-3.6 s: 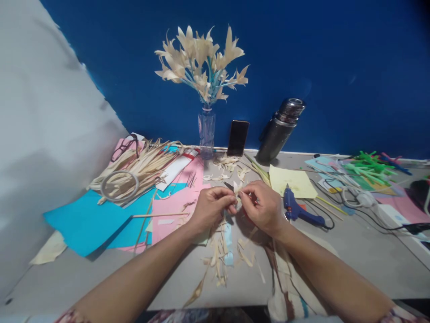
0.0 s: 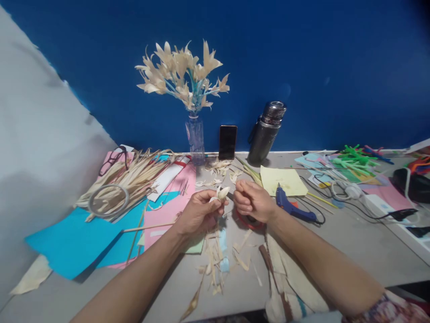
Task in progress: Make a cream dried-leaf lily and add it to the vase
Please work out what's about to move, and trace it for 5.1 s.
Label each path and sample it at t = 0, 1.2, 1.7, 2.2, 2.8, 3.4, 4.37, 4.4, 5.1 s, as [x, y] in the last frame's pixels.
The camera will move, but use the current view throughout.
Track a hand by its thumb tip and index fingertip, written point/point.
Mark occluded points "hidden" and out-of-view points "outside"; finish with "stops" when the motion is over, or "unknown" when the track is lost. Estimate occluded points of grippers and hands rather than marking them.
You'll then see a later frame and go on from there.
cream dried-leaf lily blossom: [221, 195] [239, 221] [240, 220] [237, 214] [236, 212] [228, 200] [223, 195] [223, 196] [231, 202]
left hand: [224, 204]/[220, 205] [239, 222]/[234, 227] [238, 224]/[235, 227] [235, 217]/[235, 221] [233, 216]/[231, 220] [228, 205]/[224, 209] [222, 200]/[219, 202] [223, 201]/[220, 203] [230, 207]/[227, 211]
right hand: [240, 183]/[242, 194] [238, 212]/[235, 216] [237, 202]/[234, 206] [233, 199]/[236, 204] [238, 189]/[242, 197] [223, 174]/[224, 175] [224, 175]/[230, 179] [224, 177]/[230, 180] [236, 181]/[234, 183]

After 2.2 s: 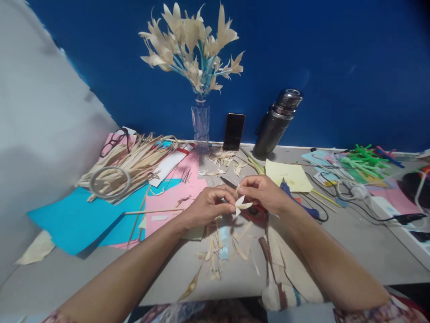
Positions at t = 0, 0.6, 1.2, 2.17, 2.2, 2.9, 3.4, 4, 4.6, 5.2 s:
cream dried-leaf lily blossom: [241, 205] [240, 203] [232, 191] [227, 185] [227, 186] [235, 192] [226, 184] [231, 194] [240, 208] [241, 209]
left hand: [239, 208]/[238, 211] [237, 207]/[233, 210] [232, 196]/[227, 199] [226, 190]/[223, 192] [226, 191]/[224, 193] [234, 197]/[229, 201] [224, 190]/[220, 195] [231, 203]/[228, 205] [240, 210]/[236, 214] [240, 213]/[234, 213]
right hand: [237, 190]/[239, 195] [243, 180]/[246, 188] [227, 165]/[228, 166] [229, 165]/[235, 169] [229, 167]/[235, 171] [242, 171]/[238, 174] [233, 184]/[229, 180] [231, 199]/[231, 195] [240, 201]/[239, 204] [239, 205]/[238, 209]

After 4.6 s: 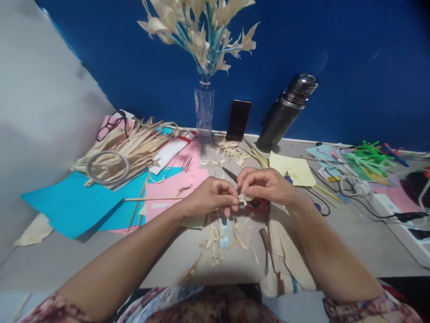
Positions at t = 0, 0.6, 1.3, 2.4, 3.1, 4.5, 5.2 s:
cream dried-leaf lily blossom: [244, 199] [244, 201] [241, 194] [238, 209] [237, 206] [231, 171] [237, 185]
left hand: [243, 202]/[239, 205] [244, 205]/[237, 204] [240, 198]/[234, 198] [235, 214]/[232, 216] [234, 211]/[231, 212] [229, 175]/[228, 177] [236, 190]/[235, 191]
right hand: [245, 193]/[243, 196] [243, 196]/[242, 200] [244, 193]/[240, 192] [235, 198]/[234, 200] [240, 181]/[241, 185] [236, 176]/[237, 175] [232, 191]/[236, 186]

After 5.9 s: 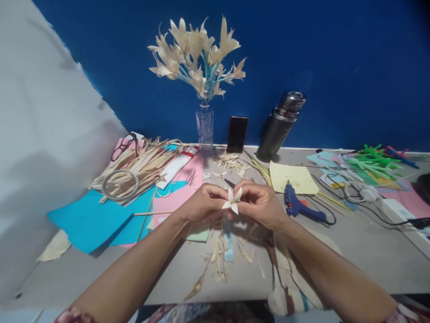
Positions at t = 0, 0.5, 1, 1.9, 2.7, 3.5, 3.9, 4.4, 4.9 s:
cream dried-leaf lily blossom: [232, 201] [233, 207] [233, 200] [231, 184] [230, 189] [229, 188] [227, 185] stops
left hand: [234, 207]/[235, 206] [237, 211]/[233, 209] [236, 207]/[236, 209] [231, 190]/[227, 191] [232, 190]/[227, 193] [232, 191]/[227, 192] [231, 190]/[225, 190] [231, 186]/[224, 189] [229, 184]/[223, 188]
right hand: [231, 205]/[233, 204] [230, 211]/[235, 207] [233, 215]/[236, 206] [240, 188]/[240, 191] [236, 193]/[241, 202] [242, 183]/[243, 195] [242, 186]/[243, 192] [248, 178]/[250, 185] [253, 174]/[256, 181]

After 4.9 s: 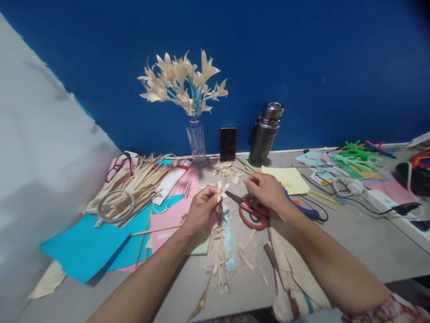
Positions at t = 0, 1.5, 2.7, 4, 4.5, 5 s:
cream dried-leaf lily blossom: [221, 191] [210, 181] [217, 188] [221, 189] [225, 193] [229, 204]
thin dried-leaf sliver: hidden hidden [224, 194] hidden [282, 177] [236, 203]
left hand: [223, 194]/[218, 197] [211, 187]/[206, 190] [220, 194]/[221, 189] [225, 197]/[221, 196] [229, 200]/[224, 199] [230, 203]/[228, 206]
right hand: [246, 181]/[250, 188] [233, 167]/[235, 168] [229, 191]/[231, 193] [295, 182]/[294, 183] [277, 180]/[277, 181] [245, 193]/[249, 196]

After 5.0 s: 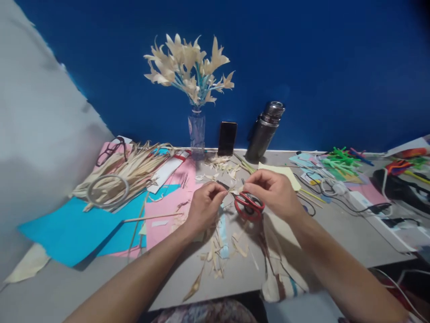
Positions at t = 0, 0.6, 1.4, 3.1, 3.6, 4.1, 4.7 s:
cream dried-leaf lily blossom: [228, 194] [228, 193] [221, 188] [225, 185] [231, 189] [236, 189] [232, 181]
thin dried-leaf sliver: [236, 192] [230, 191] [232, 196] [251, 188] hidden hidden hidden
left hand: [228, 193]/[226, 196] [227, 194]/[226, 197] [223, 189]/[220, 193] [228, 190]/[222, 191] [233, 197]/[230, 195] [238, 195]/[235, 196] [236, 180]/[230, 183]
right hand: [245, 183]/[248, 186] [238, 187]/[236, 190] [238, 193]/[236, 194] [257, 187]/[255, 185] [241, 195]/[240, 194] [238, 193]/[237, 194] [243, 194]/[241, 199]

